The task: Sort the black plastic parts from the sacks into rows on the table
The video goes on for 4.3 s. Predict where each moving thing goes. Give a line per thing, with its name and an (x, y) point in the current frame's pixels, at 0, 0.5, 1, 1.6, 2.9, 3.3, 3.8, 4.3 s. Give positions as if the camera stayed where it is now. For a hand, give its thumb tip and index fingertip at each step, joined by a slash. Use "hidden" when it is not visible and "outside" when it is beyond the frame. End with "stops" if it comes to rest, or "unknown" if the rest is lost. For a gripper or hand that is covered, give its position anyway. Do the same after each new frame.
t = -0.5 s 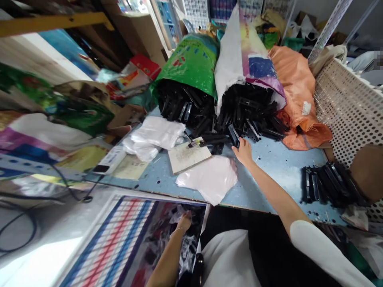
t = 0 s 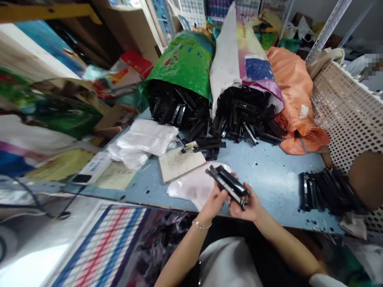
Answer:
black plastic part: (227, 185) (263, 181) (260, 194) (268, 196) stops
black plastic part: hidden (254, 135) (254, 135) (254, 160) (259, 197) stops
black plastic part: hidden hidden hidden hidden (232, 154) (248, 172) (234, 176) (244, 196)
left hand: (223, 188)/(225, 172) (257, 179)/(250, 167) (255, 185)/(254, 180) (247, 158)/(254, 155) (236, 175)/(230, 167) (254, 178)/(245, 163) (236, 171)/(231, 162) (240, 181)/(238, 171)
right hand: (245, 182)/(231, 199) (267, 173)/(263, 184) (254, 148)/(258, 149) (261, 173)/(256, 188) (234, 162)/(235, 159) (252, 164)/(253, 167) (242, 184)/(247, 187) (269, 129)/(267, 130)

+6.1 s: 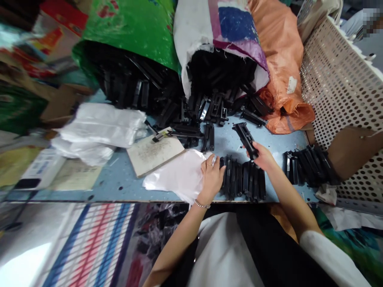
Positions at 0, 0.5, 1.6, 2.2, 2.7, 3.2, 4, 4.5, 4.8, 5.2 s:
black plastic part: (259, 181) (259, 181) (259, 166) stops
black plastic part: (226, 176) (227, 170) (227, 170) (227, 170) (227, 170) (227, 170) (227, 170) (227, 170) (230, 170) (220, 142)
black plastic part: (246, 141) (239, 182) (219, 179) (212, 206) (207, 166) (186, 152) (183, 181) (163, 186) (157, 231) hidden
clear plastic sleeve: hidden hidden hidden (188, 177) (187, 177) (179, 184) (178, 175) (169, 179) (160, 231) hidden
left hand: (226, 165)/(222, 157) (241, 171)/(243, 173) (216, 166)/(222, 170) (203, 182)/(209, 185) (183, 173)/(183, 176) (179, 177)/(178, 175) (180, 191)/(189, 174) (172, 216)/(180, 204) (154, 238)/(163, 232) (185, 195)/(186, 191)
right hand: (251, 141)/(243, 145) (245, 161)/(246, 161) (258, 168)/(261, 154) (229, 208)/(227, 194) (219, 176)/(215, 177) (198, 156)/(194, 162) (199, 178)/(197, 191) (191, 212)/(185, 194) (218, 158)/(224, 149) (225, 140)/(229, 136)

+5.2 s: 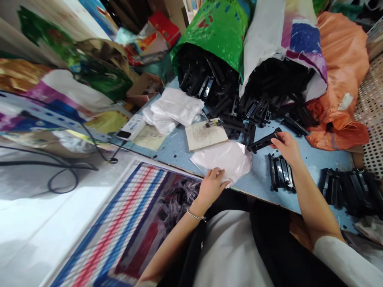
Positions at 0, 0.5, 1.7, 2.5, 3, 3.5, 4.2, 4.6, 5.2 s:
black plastic part: (286, 173) (286, 173) (286, 173) (286, 173) (286, 173) (286, 173) (287, 174) (274, 171) (262, 167)
black plastic part: (275, 172) (275, 172) (275, 172) (267, 172) (262, 167) (239, 166) (205, 200) hidden hidden
black plastic part: (264, 141) (260, 159) (238, 163) hidden hidden hidden hidden hidden hidden
clear plastic sleeve: (226, 165) (227, 168) (233, 159) hidden hidden hidden hidden hidden hidden
clear plastic sleeve: hidden hidden hidden (227, 164) (228, 164) (227, 165) (203, 202) hidden hidden
left hand: (222, 179)/(223, 176) (229, 166)/(223, 168) (248, 185)/(251, 164) (217, 191)/(209, 196) (226, 156)/(223, 159) (217, 161)/(226, 151) (201, 204)/(208, 200) unknown
right hand: (271, 140)/(273, 137) (270, 165)/(276, 161) (242, 180)/(241, 177) (270, 185)/(270, 172) (264, 177)/(262, 169) (245, 164)/(234, 170) (284, 186)/(286, 177) (275, 179)/(277, 170) (272, 177)/(264, 169)

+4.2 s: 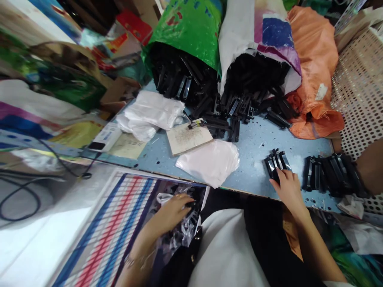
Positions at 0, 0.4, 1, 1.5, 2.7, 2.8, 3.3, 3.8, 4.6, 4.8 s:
black plastic part: (283, 162) (283, 162) (283, 162) (283, 162) (283, 162) (283, 162) (283, 162) (281, 162) (231, 154) (218, 150)
black plastic part: (272, 166) (260, 164) (247, 161) (229, 175) (226, 176) (226, 175) (222, 160) (190, 205) hidden hidden
clear plastic sleeve: hidden (213, 163) (215, 163) (216, 167) (213, 171) (212, 170) (223, 157) (190, 206) hidden hidden
right hand: (271, 178)/(272, 169) (262, 172)/(264, 163) (259, 170)/(251, 163) (240, 177)/(234, 183) (235, 173)/(221, 183) (235, 172)/(220, 182) (224, 185)/(220, 175) (275, 172)/(286, 161) (237, 162)/(228, 161) (222, 158)/(221, 159)

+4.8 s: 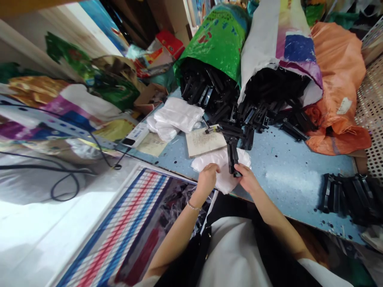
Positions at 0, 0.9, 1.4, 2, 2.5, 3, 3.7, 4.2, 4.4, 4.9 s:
black plastic part: (233, 157) (246, 176) (204, 197) hidden hidden hidden hidden hidden hidden hidden
black plastic part: (294, 131) (294, 131) (294, 131) (294, 134) (270, 173) (270, 168) (293, 188) stops
black plastic part: hidden hidden hidden hidden hidden hidden (272, 129) (281, 165) (272, 161) (271, 184)
clear plastic sleeve: (224, 174) (240, 165) (202, 192) hidden hidden hidden hidden hidden hidden hidden
left hand: (215, 172)/(220, 170) (226, 194)/(234, 181) (205, 218)/(213, 205) (217, 206)/(217, 208) (277, 172)/(271, 172) (270, 159)/(269, 161) (268, 159)/(265, 153) (282, 162)/(277, 166) (273, 155)/(271, 156) (266, 178)/(265, 169)
right hand: (236, 165)/(234, 166) (251, 180)/(239, 184) (241, 221)/(231, 201) (295, 138)/(293, 141) (284, 171)/(278, 172) (266, 190)/(267, 190) (267, 137)/(269, 143) (284, 149)/(280, 155) (272, 173)/(269, 174) (303, 129)/(308, 122)

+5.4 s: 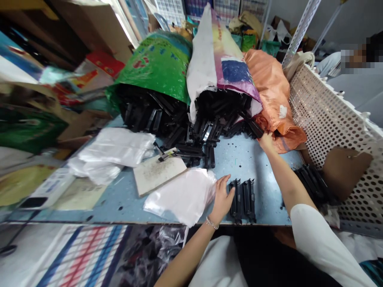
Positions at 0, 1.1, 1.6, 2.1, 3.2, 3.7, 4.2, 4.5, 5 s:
black plastic part: (254, 128) (221, 182) (223, 195) (228, 201) stops
black plastic part: hidden hidden (245, 130) (252, 145) hidden (326, 167) (320, 180) (317, 183) (317, 183)
black plastic part: hidden (190, 151) (190, 151) (190, 151) (190, 151) (190, 151) (190, 149) (217, 175) (215, 179)
left hand: (231, 187)/(230, 176) (223, 178)/(219, 171) (221, 185)/(221, 183) (229, 181)/(226, 171) unknown
right hand: (259, 137)/(265, 132) (231, 180)/(233, 185) (238, 145)/(239, 142) (258, 146)/(254, 151) (228, 201)/(228, 196) (316, 177)/(328, 169) (317, 182)/(324, 175) (262, 174)/(259, 166) (226, 177)/(224, 186)

